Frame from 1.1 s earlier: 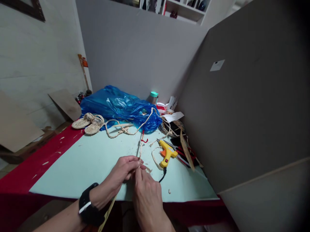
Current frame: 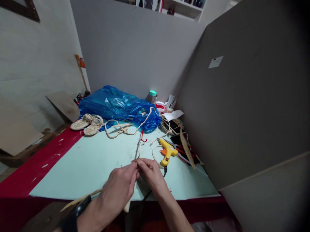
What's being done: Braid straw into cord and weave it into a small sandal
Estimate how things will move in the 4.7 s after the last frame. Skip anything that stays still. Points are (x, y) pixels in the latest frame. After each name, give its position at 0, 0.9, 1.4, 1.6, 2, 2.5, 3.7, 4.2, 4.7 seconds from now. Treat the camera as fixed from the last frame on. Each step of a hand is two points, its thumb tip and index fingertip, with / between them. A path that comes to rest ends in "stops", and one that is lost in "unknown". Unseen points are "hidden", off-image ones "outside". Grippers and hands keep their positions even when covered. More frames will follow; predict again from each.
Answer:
braided straw cord: (139, 154) (145, 152) (144, 154) (144, 153) (144, 152) (142, 151) stops
wide dried straw husk: (186, 148) (186, 148) (186, 148) (186, 148) (185, 144) (191, 138) (148, 169) (147, 174) (151, 191)
left hand: (138, 171)/(142, 174) (151, 161)/(146, 163) (150, 159)/(143, 165) (149, 159)/(143, 165) (148, 161)/(148, 165) (147, 158)/(145, 163) (146, 159)/(146, 157) (146, 160)/(143, 166) (146, 161)/(142, 165)
right hand: (136, 159)/(133, 170) (145, 162)/(142, 162) (158, 164)/(154, 158) (183, 142)/(181, 141) (182, 142)/(186, 141) (187, 135)/(189, 134) (152, 171)/(149, 179) (153, 172)/(151, 182) (208, 155)/(205, 158)

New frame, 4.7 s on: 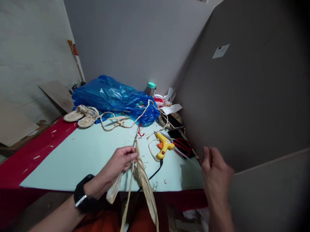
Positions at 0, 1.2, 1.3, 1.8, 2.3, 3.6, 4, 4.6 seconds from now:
wide dried straw husk: (145, 182) (145, 167) (140, 167) (136, 168) (136, 168) (141, 167) (148, 180) (146, 178)
left hand: (141, 154)/(137, 157) (145, 154)/(144, 158) (144, 156)/(142, 159) (140, 159)/(135, 163) (140, 161)/(136, 164) (143, 156)/(142, 160) unknown
right hand: (204, 148)/(200, 151) (147, 165)/(148, 170) (143, 167)/(144, 172) (184, 137)/(179, 134) (155, 144)/(148, 138) (145, 150)/(146, 153) (143, 160)/(148, 167) (140, 155)/(143, 160)

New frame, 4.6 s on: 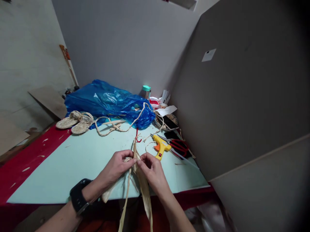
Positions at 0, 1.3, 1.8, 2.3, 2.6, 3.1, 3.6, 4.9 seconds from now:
wide dried straw husk: (143, 182) (138, 180) (155, 177) (142, 189) (142, 191) (180, 129) (179, 137) (179, 137)
left hand: (139, 160)/(138, 161) (137, 160)/(138, 162) (137, 161)/(136, 163) (139, 161)/(137, 162) (139, 159)/(138, 161) (134, 156)/(133, 148) (138, 159)/(136, 158) (139, 160)/(138, 158)

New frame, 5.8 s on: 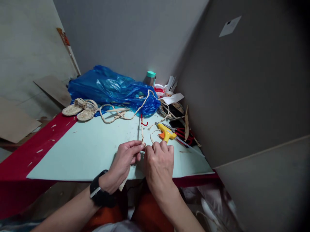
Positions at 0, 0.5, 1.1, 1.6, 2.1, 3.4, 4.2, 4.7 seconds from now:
braided straw cord: (142, 138) (139, 138) (137, 138) (136, 140) (138, 140) (138, 143) (135, 140) (135, 142)
left hand: (147, 146)/(147, 146) (143, 147)/(142, 145) (139, 148)/(138, 147) (135, 150)/(137, 148) (137, 162)/(142, 156) (141, 152)/(139, 155) (135, 150)/(134, 149) (130, 154)/(130, 160)
right hand: (147, 149)/(147, 152) (137, 156)/(139, 152) (135, 146)/(132, 151) (135, 148)/(134, 156) (136, 147)/(132, 154) (146, 167)/(137, 163) (138, 151)/(133, 149) (134, 149)/(133, 161)

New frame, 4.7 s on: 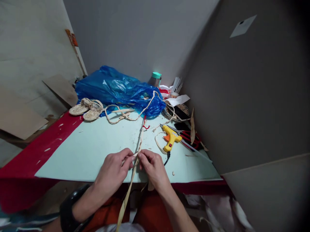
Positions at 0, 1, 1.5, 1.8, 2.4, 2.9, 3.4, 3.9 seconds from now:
left hand: (135, 156)/(135, 162) (135, 157)/(136, 152) (145, 156)/(144, 153) (147, 159)/(144, 162) (143, 158)/(141, 160) (139, 162)/(137, 158) (133, 178)/(143, 173) (139, 161)/(141, 161)
right hand: (139, 152)/(138, 164) (143, 151)/(135, 156) (147, 166)/(139, 161) (151, 170)/(144, 168) (143, 169)/(139, 171) (138, 156)/(138, 167) (140, 156)/(136, 167) (144, 157)/(135, 164)

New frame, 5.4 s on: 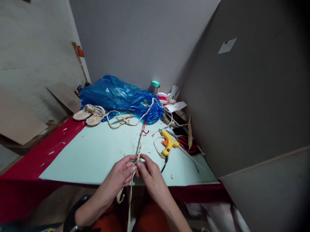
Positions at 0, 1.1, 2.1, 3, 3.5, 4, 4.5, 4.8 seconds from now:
braided straw cord: (139, 150) (140, 155) (141, 159) (140, 155) (142, 156) (143, 158) (143, 158) (140, 156)
left hand: (140, 164)/(140, 162) (139, 179)/(146, 180) (144, 166)/(144, 170) (132, 173)/(130, 184) (135, 176)/(138, 181) (146, 168)/(144, 166) (145, 170)/(143, 173) (143, 170)/(141, 172)
right hand: (137, 160)/(133, 161) (139, 163)/(134, 171) (144, 192)/(135, 178) (138, 165)/(132, 171) (140, 168)/(133, 165) (146, 178)/(136, 172) (143, 195)/(136, 185) (148, 176)/(142, 169)

